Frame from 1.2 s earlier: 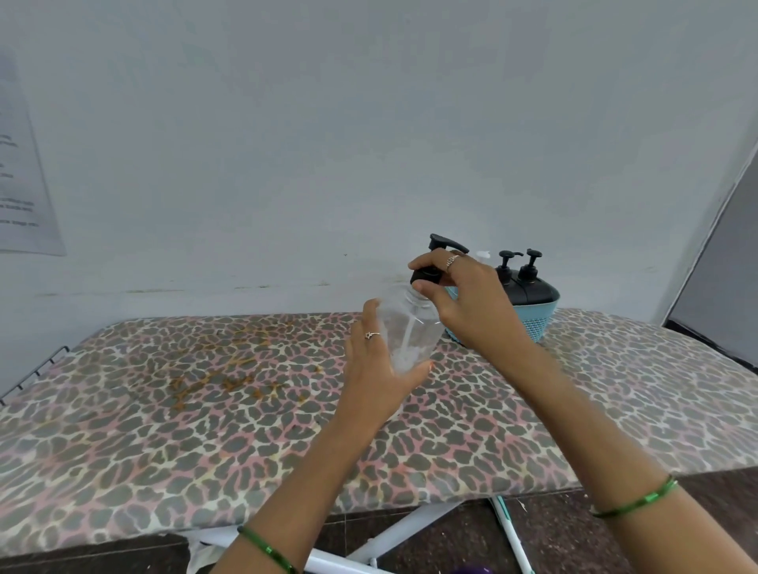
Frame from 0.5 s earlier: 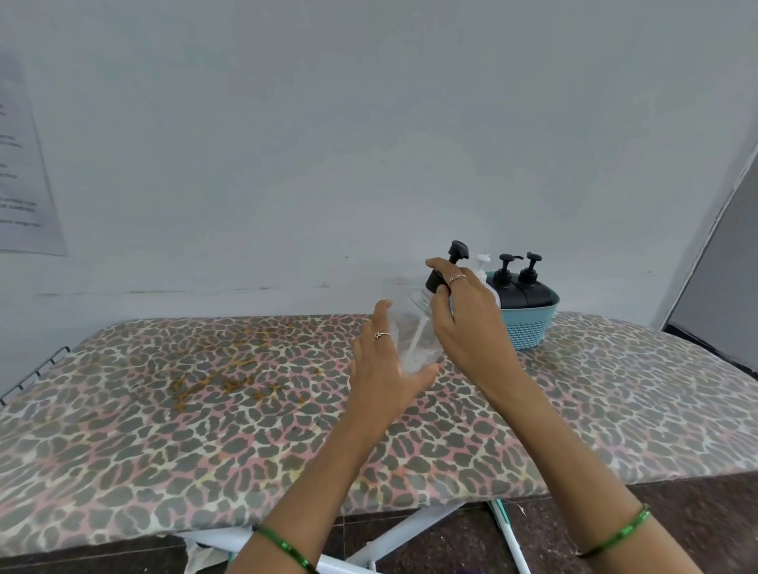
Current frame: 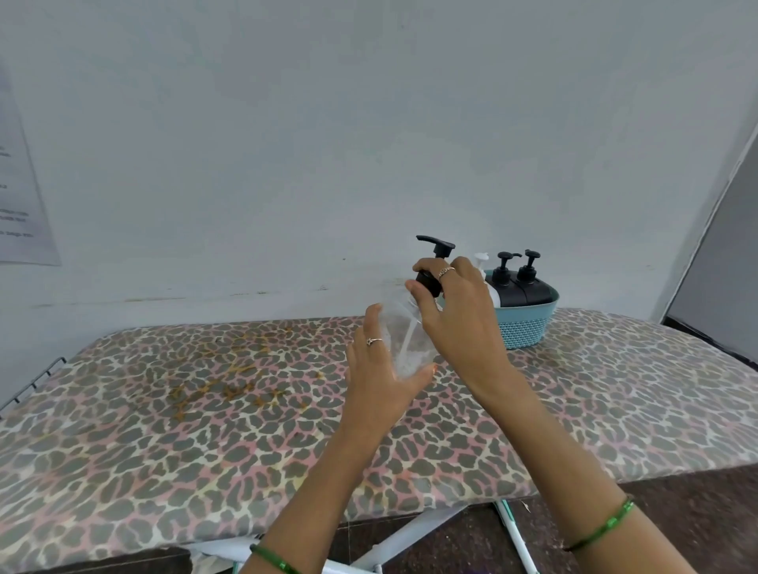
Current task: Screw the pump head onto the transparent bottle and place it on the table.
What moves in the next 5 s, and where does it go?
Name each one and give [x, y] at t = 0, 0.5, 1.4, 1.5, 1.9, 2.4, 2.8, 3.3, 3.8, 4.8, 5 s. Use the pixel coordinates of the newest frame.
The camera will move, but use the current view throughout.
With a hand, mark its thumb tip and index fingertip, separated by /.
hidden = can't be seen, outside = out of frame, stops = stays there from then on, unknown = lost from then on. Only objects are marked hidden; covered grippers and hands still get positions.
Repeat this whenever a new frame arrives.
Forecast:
transparent plastic bottle: [400, 350] [385, 357] [382, 355] [383, 356] [383, 357] [385, 357] [383, 356] [384, 357] [386, 356] [503, 336] [599, 329]
black pump head: [436, 262] [388, 261] [386, 263] [388, 262] [387, 263] [393, 264] [388, 264] [390, 265] [398, 260] [538, 243] [645, 237]
left hand: [435, 362]/[381, 300] [418, 357]/[355, 304] [417, 357]/[356, 302] [418, 357]/[354, 301] [416, 358]/[351, 302] [418, 359]/[355, 303] [418, 359]/[354, 302] [419, 360]/[359, 303] [421, 356]/[352, 307] [454, 419]/[404, 353] [462, 430]/[413, 385]
right hand: [414, 278]/[415, 262] [395, 283]/[407, 250] [373, 286]/[366, 260] [369, 287]/[374, 265] [374, 275]/[378, 255] [367, 286]/[394, 272] [376, 288]/[374, 266] [385, 293]/[374, 263] [390, 283]/[383, 261] [478, 346]/[516, 322] [572, 333]/[621, 313]

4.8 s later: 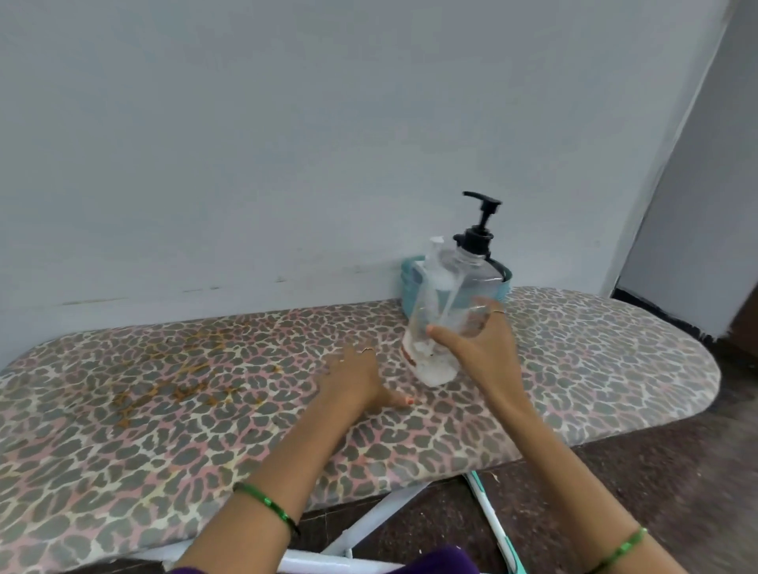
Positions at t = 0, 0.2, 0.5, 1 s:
transparent plastic bottle: [451, 317] [542, 305] [564, 275] [531, 270]
black pump head: [481, 224] [581, 214] [593, 201] [538, 206]
left hand: [411, 402]/[362, 340] [419, 411]/[374, 371] stops
right hand: [427, 329]/[464, 302] [518, 310]/[562, 289] [542, 281]/[585, 264] [514, 277]/[548, 262]

